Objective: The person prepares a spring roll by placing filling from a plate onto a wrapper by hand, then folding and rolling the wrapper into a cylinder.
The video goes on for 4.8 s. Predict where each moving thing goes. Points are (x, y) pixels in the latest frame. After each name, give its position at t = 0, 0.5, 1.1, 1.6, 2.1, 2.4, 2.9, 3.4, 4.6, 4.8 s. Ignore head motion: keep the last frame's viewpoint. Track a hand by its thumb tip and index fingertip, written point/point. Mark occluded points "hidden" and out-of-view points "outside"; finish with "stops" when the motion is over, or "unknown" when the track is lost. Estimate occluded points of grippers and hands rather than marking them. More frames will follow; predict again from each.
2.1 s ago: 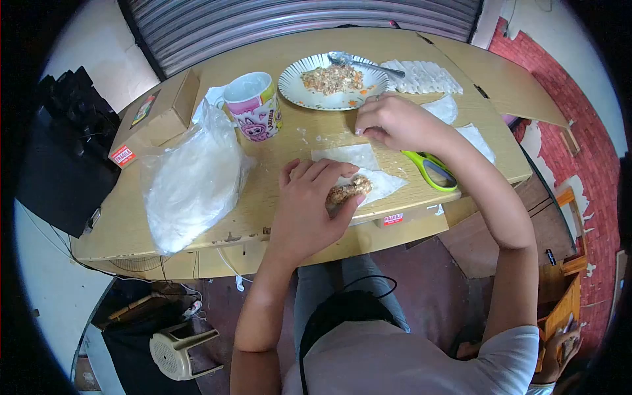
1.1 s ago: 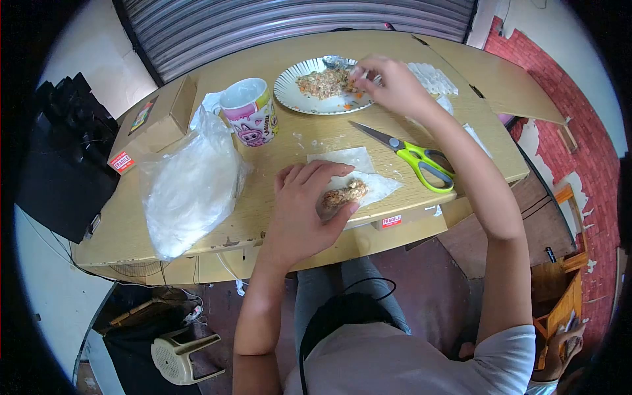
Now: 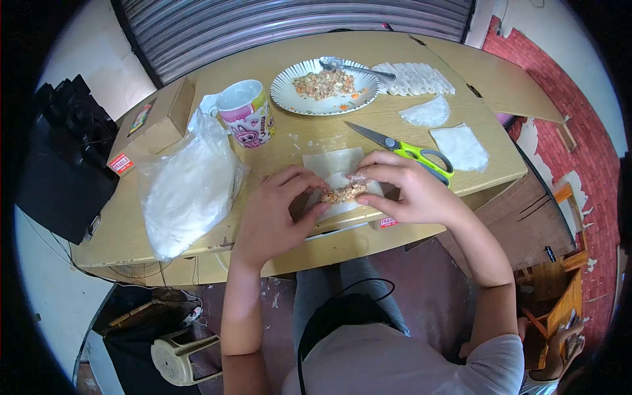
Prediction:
left hand: (322, 208)/(321, 189) (336, 206)/(324, 190) (325, 201)/(320, 193) (323, 205)/(318, 197) (321, 208)/(314, 188) (324, 207)/(318, 192) (332, 204)/(322, 189) (337, 208)/(328, 184) (318, 207)/(317, 202) (317, 206)/(314, 194)
right hand: (361, 198)/(358, 182) (360, 196)/(358, 183) (355, 196)/(349, 191) (369, 192)/(362, 186) (371, 196)/(362, 182) (368, 195)/(365, 183) (358, 197)/(352, 184) (353, 200)/(344, 184) (346, 194)/(342, 187) (341, 192)/(335, 184)

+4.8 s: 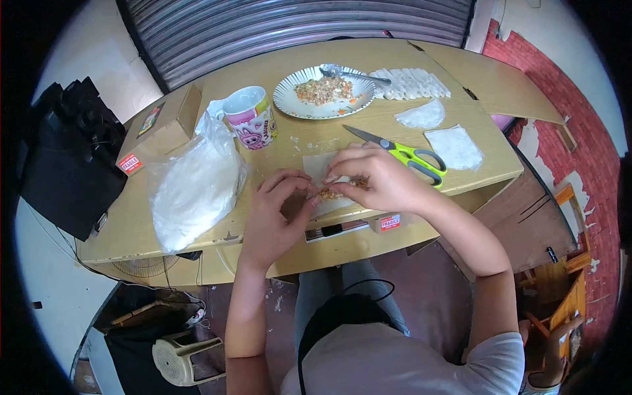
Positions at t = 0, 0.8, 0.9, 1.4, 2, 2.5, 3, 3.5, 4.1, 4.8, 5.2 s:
left hand: (315, 202)/(312, 190) (321, 206)/(317, 184) (321, 207)/(317, 184) (331, 205)/(322, 184) (319, 201)/(314, 189) (317, 201)/(314, 195) (320, 210)/(314, 183) (303, 216)/(296, 200) (299, 208)/(303, 190) (317, 202)/(317, 178) (318, 203)/(314, 184)
right hand: (338, 189)/(332, 182) (373, 171)/(369, 164) (373, 176)/(369, 169) (362, 182)/(360, 176) (358, 181)/(358, 174) (350, 186)/(348, 179) (366, 192)/(361, 177) (382, 196)/(383, 186) (383, 194)/(384, 187) (365, 192)/(361, 172) (366, 195)/(360, 178)

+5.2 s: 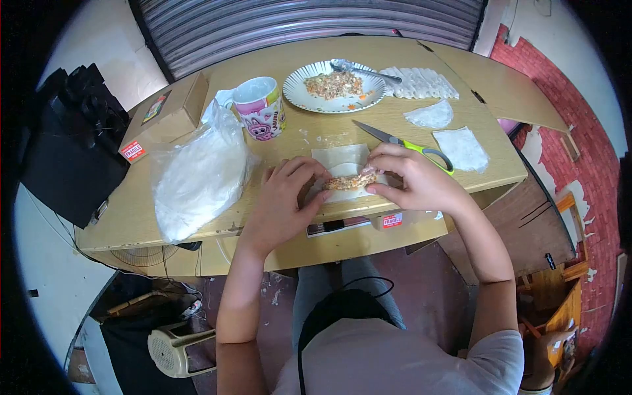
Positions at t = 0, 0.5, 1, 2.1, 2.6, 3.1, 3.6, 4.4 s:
left hand: (325, 197)/(322, 178) (324, 196)/(320, 179) (325, 197)/(327, 180) (324, 195)/(318, 175) (325, 195)/(322, 175) (335, 193)/(332, 179) (308, 209)/(306, 189) (303, 212)/(303, 196)
right hand: (373, 191)/(368, 174) (370, 192)/(365, 176) (355, 192)/(348, 177) (344, 189)/(342, 174) (360, 188)/(355, 176) (364, 186)/(363, 175) (396, 195)/(395, 185) (360, 186)/(353, 172)

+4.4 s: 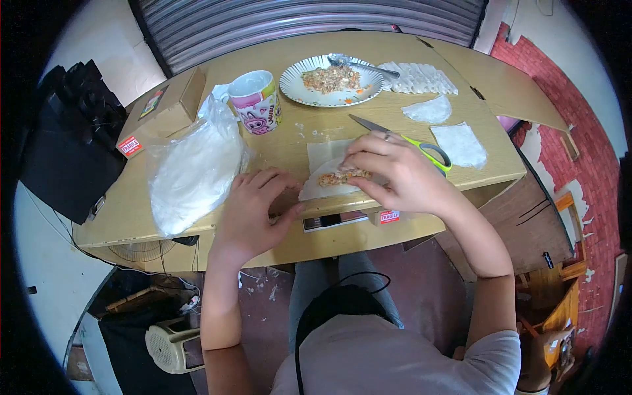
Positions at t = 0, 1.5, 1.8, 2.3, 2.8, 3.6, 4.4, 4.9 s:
left hand: (298, 206)/(298, 190) (317, 175)/(308, 178) (320, 184)/(314, 178) (323, 191)/(326, 183) (324, 193)/(327, 184) (322, 194)/(327, 181) (314, 200)/(325, 185) (321, 201)/(325, 187)
right hand: (355, 180)/(349, 166) (338, 189)/(327, 173) (342, 188)/(333, 170) (391, 182)/(400, 172) (386, 176)/(393, 169) (364, 171)/(366, 164) (386, 192)/(373, 180) (374, 180)/(370, 171)

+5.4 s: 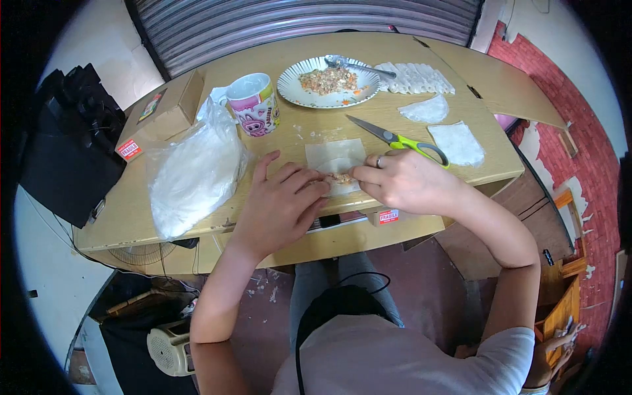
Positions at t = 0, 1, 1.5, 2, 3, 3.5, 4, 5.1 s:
left hand: (320, 202)/(324, 189) (325, 199)/(327, 185) (324, 200)/(325, 187) (325, 194)/(328, 185) (327, 186)/(326, 176) (326, 187)/(326, 177) (324, 172)/(318, 169) (320, 166)/(324, 155)
right hand: (379, 192)/(376, 181) (371, 198)/(370, 185) (360, 201)/(355, 188) (360, 180)/(364, 168) (361, 182)/(359, 175) (359, 175)/(358, 168) (354, 169)/(353, 165) (350, 158)/(345, 156)

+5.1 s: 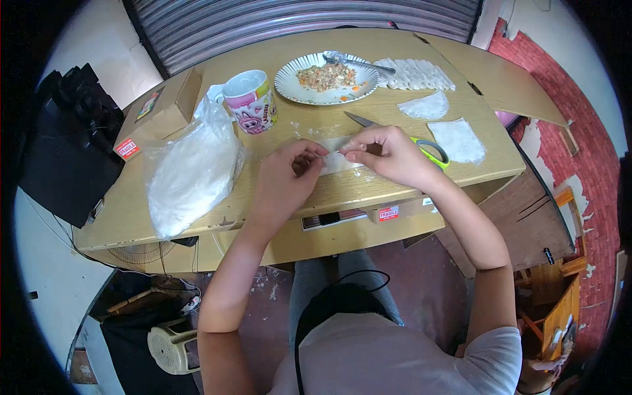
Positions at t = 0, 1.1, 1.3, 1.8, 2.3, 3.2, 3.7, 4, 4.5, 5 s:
left hand: (318, 163)/(321, 152) (319, 173)/(328, 163) (325, 175)/(325, 162) (322, 166)/(323, 156) (319, 152)/(312, 152) (315, 161)/(323, 147) (318, 169)/(336, 151) (313, 174)/(341, 154) (311, 176)/(342, 157) (312, 181)/(345, 160)
right hand: (348, 156)/(343, 153) (356, 168)/(351, 161) (356, 166)/(352, 158) (355, 159)/(354, 153) (353, 145)/(351, 145) (339, 167)/(343, 159) (379, 173)/(363, 164) (381, 177)/(360, 166) (384, 172)/(361, 166) (375, 159)/(352, 150)

